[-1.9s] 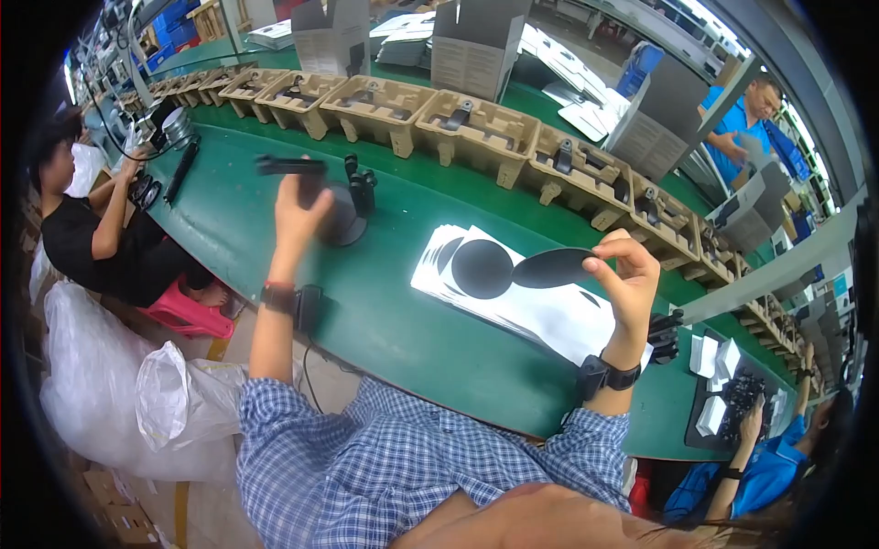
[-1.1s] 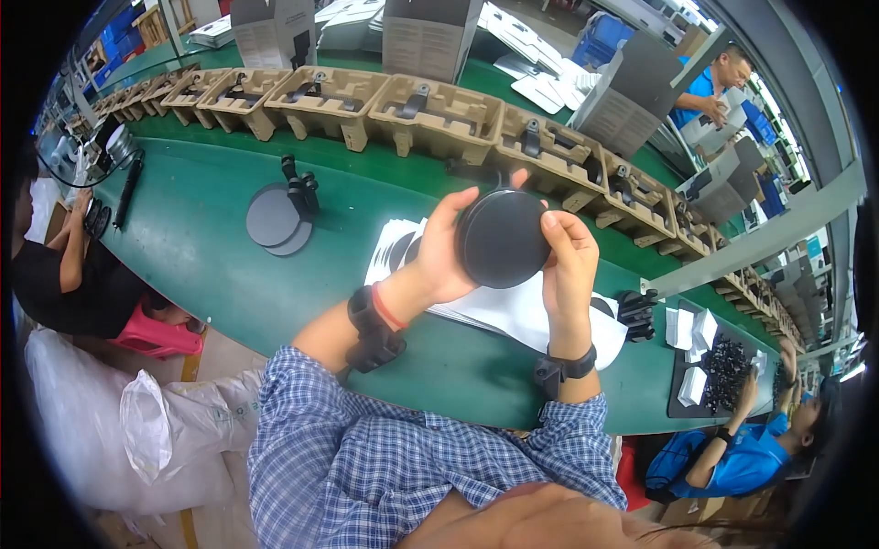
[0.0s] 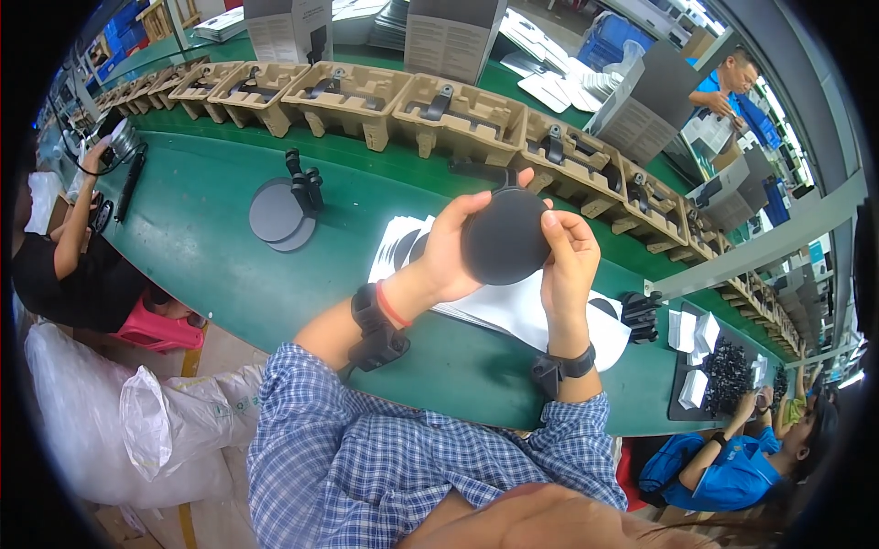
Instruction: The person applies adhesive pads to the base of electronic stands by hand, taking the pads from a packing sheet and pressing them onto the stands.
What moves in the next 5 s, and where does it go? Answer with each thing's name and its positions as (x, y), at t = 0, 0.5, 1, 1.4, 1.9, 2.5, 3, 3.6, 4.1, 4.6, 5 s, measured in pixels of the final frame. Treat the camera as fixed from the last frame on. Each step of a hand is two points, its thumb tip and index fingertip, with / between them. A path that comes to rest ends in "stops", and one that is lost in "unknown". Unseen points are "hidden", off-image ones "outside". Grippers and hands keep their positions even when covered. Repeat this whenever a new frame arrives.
black stand with round base: (504, 236) (488, 233) (474, 230) (458, 238) (432, 203) (512, 113) (514, 127) (484, 122) stops
round black adhesive pad: (505, 237) (491, 236) (482, 234) (476, 252) (452, 212) (525, 120) (525, 130) hidden hidden hidden hidden
round black adhesive pad: (447, 254) (447, 254) (447, 254) (447, 254) (447, 254) (447, 254) (447, 254) (447, 254) (431, 265) (432, 282) (556, 223)
white backing sheet: (500, 295) (500, 295) (500, 295) (500, 295) (500, 295) (500, 295) (500, 295) (500, 295) (469, 289) (454, 298) (437, 258)
left hand: (485, 190)/(529, 174) (473, 231)/(520, 184) (458, 235)/(513, 180) (460, 272)/(516, 217) (430, 158)/(473, 147) (325, 153)/(375, 168) (337, 177)/(349, 180) (375, 261)/(379, 187) (348, 210)/(346, 222) (350, 222)/(358, 232) (335, 216)/(329, 216)
right hand: (550, 217)/(547, 213) (532, 225)/(540, 213) (525, 211)/(542, 188) (510, 242)/(511, 206) (475, 220)/(503, 207) (521, 106)/(548, 137) (515, 124)/(539, 126) (394, 215)/(407, 215) (376, 226)/(383, 204) (352, 248)/(341, 224) (485, 202)/(502, 190)

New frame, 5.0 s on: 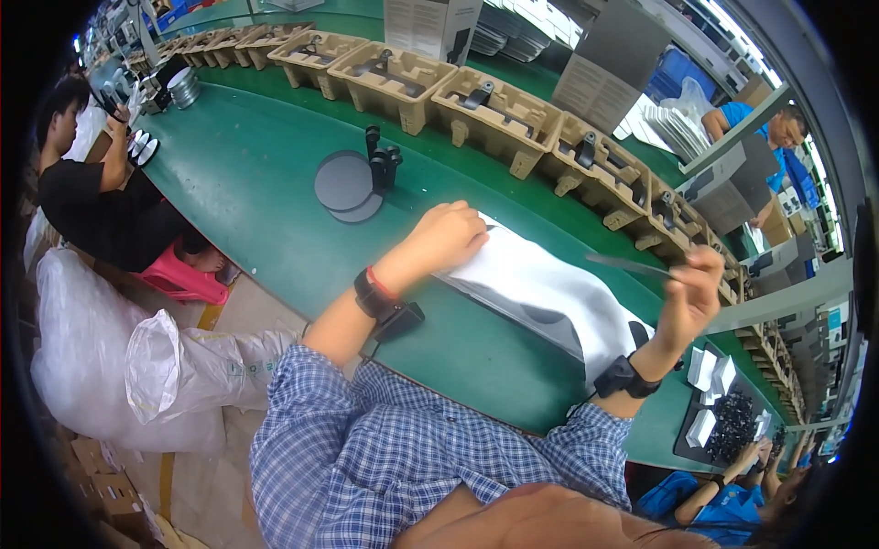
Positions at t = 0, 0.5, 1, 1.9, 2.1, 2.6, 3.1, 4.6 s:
black stand with round base: (343, 181) (341, 174) (430, 160) (540, 226) (537, 223) (523, 223) (511, 224) (562, 142)
round black adhesive pad: (629, 265) (608, 254) (569, 244) (542, 229) (538, 226) (521, 221) (509, 222) hidden
white backing sheet: (547, 288) (502, 289) stops
left hand: (487, 240)/(477, 237) (360, 195)/(346, 155) (402, 113)/(450, 96) (510, 155)/(562, 163) (504, 151)/(556, 159) (503, 167)/(549, 160) (495, 190)/(540, 165) (420, 237)/(429, 180)
right hand: (662, 282)/(672, 274) (645, 263)/(655, 258) (612, 238)/(621, 233) (583, 214)/(579, 212) (574, 212)/(574, 212) (559, 206)/(562, 206) (547, 194)/(568, 196) (540, 142)/(560, 134)

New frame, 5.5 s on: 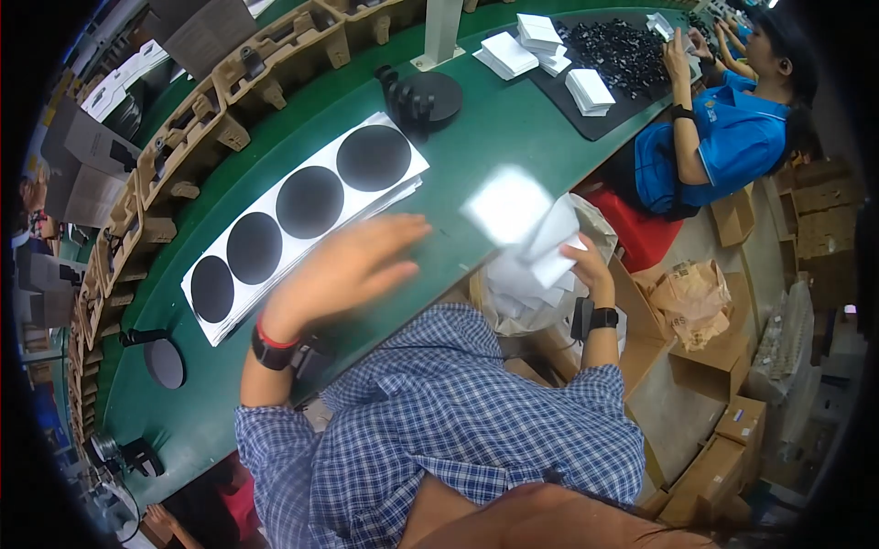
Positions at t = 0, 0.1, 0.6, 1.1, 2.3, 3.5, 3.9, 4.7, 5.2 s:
black stand with round base: (165, 362) (165, 362) (165, 362) (165, 362) (161, 368) (135, 314) (132, 322) (129, 337) (134, 323)
round black adhesive pad: (374, 158) (374, 158) (374, 158) (386, 164) (190, 266) (190, 250) (186, 257) (173, 284) (163, 287)
white backing sheet: (533, 231) (552, 267) (530, 271) (530, 271) hidden hidden hidden hidden hidden
left hand: (409, 270)/(424, 230) (380, 244)/(390, 210) (342, 229)/(305, 164) (350, 227)/(310, 167) (181, 355)/(146, 359) (112, 301)/(115, 241) (110, 308)/(113, 248) (129, 335)/(111, 271) (115, 305)/(121, 275)
right hand: (562, 246)/(557, 232) (566, 265)/(567, 261) (560, 234)/(571, 232) (327, 168)/(339, 154) (162, 276)/(148, 273) (153, 242)/(153, 233) (150, 251)/(152, 242) (139, 269)/(134, 240) (172, 332)/(162, 299)

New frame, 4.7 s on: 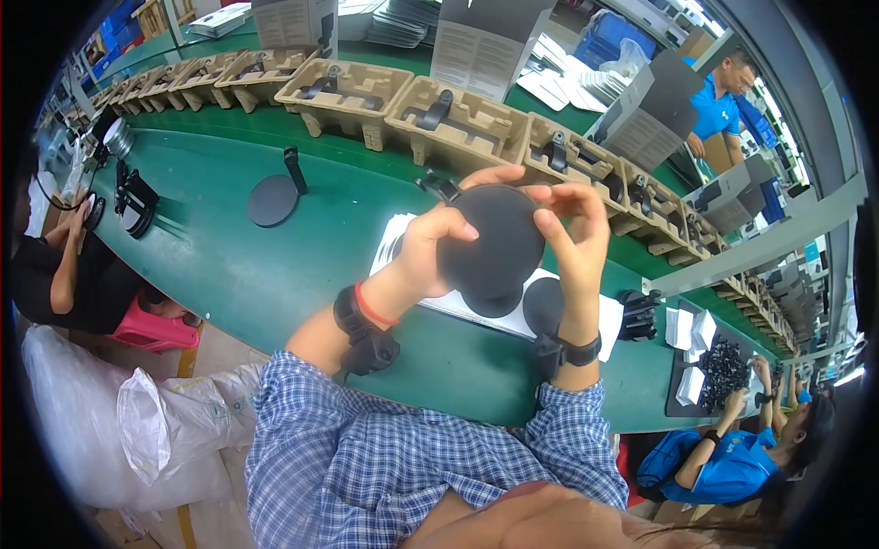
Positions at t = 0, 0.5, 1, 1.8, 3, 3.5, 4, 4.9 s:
black stand with round base: (490, 239) (460, 217) (526, 132) (507, 145) stops
round black adhesive pad: (492, 240) (460, 217) (529, 134) hidden hidden hidden hidden hidden
black stand with round base: (272, 200) (272, 200) (272, 200) (272, 200) (272, 200) (257, 183) (384, 161) hidden
round black adhesive pad: (549, 307) (549, 307) (549, 307) (549, 307) (607, 150) (455, 212) (471, 203) (443, 209)
white backing sheet: (514, 302) (514, 302) (514, 302) (514, 302) (482, 274) (429, 259) stops
left hand: (463, 224)/(513, 165) (429, 159)/(476, 162) (392, 193)/(416, 194) (455, 285)/(461, 239) (432, 310)/(446, 241) (266, 191)/(245, 159) (306, 111)/(359, 86) unknown
right hand: (536, 213)/(555, 194) (469, 274)/(519, 257) (534, 122)/(549, 146) (507, 186)/(516, 184) (616, 177)/(626, 165) (448, 207)/(456, 193) (479, 184)/(480, 180) (439, 177)/(439, 177)

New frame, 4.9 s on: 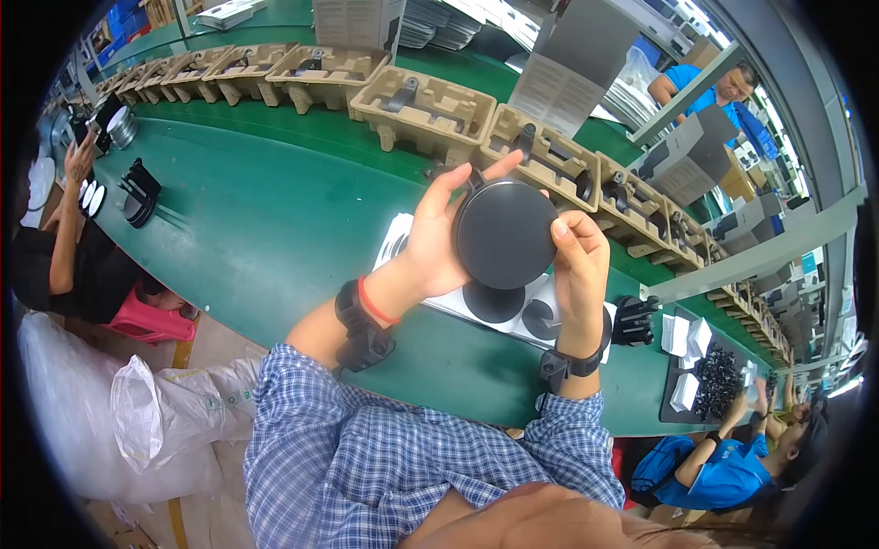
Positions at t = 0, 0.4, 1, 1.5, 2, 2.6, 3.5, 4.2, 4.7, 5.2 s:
black stand with round base: hidden hidden (479, 225) (471, 229) (472, 167) (490, 129) hidden hidden hidden hidden
round black adhesive pad: (507, 235) (493, 229) (473, 222) (462, 224) (455, 163) (480, 127) hidden hidden hidden hidden
bunch of black stands: (140, 194) (140, 194) (140, 194) (140, 194) (140, 194) (140, 194) (140, 194) (128, 185) (123, 181) (206, 178)
round black adhesive pad: (493, 298) (493, 298) (493, 298) (493, 298) (493, 298) (493, 298) (466, 273) (617, 303) (609, 417) (532, 291)
right hand: (557, 226)/(552, 224) (545, 222)/(544, 220) (520, 215)/(527, 217) (519, 201)/(547, 224) (475, 160)/(518, 194) (484, 121)/(508, 123) (425, 269)/(444, 246) (627, 321)/(631, 328) (626, 434)/(625, 437) (543, 296)/(553, 299)

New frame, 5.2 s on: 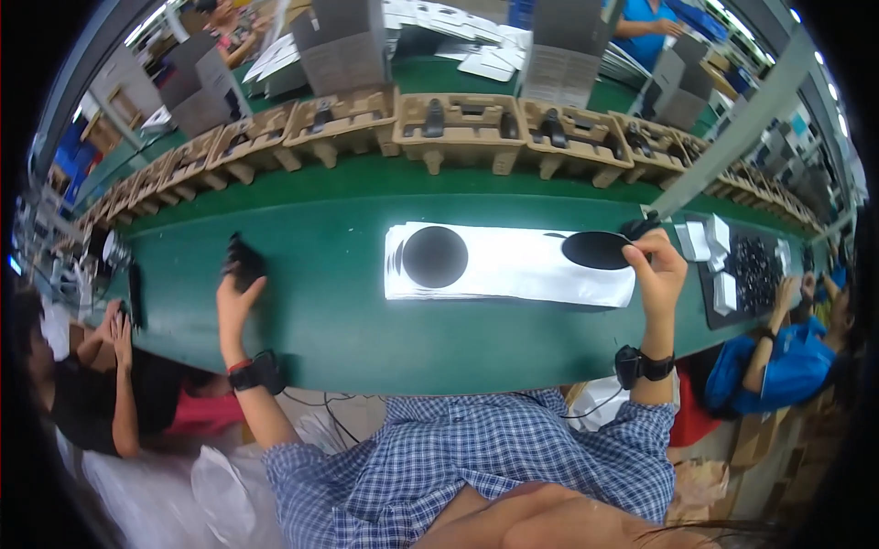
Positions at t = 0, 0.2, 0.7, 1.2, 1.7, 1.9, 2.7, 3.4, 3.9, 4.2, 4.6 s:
bunch of black stands: (244, 265) (274, 258) (257, 269) stops
black stand with round base: hidden hidden (273, 228) (447, 224) (429, 226) (423, 228) (400, 237) (359, 232) (397, 85) (404, 102) (402, 104)
round black adhesive pad: (597, 250) (536, 232) (506, 235) (462, 223) (450, 223) (440, 226) (416, 237) (376, 227) (406, 84) (411, 101) (408, 104)
left hand: (260, 279)/(241, 264) (283, 289)/(261, 262) (236, 236)/(246, 182) (383, 189)/(441, 158) (369, 192)/(430, 161) unknown
right hand: (623, 250)/(632, 249) (563, 229)/(573, 221) (538, 221)/(547, 208) (492, 191)/(491, 192) (476, 193)/(475, 194) (468, 195)/(470, 196) (445, 212)/(448, 205) (378, 274)/(404, 246) (390, 70)/(422, 80) (390, 91)/(417, 91) (392, 98)/(411, 84)

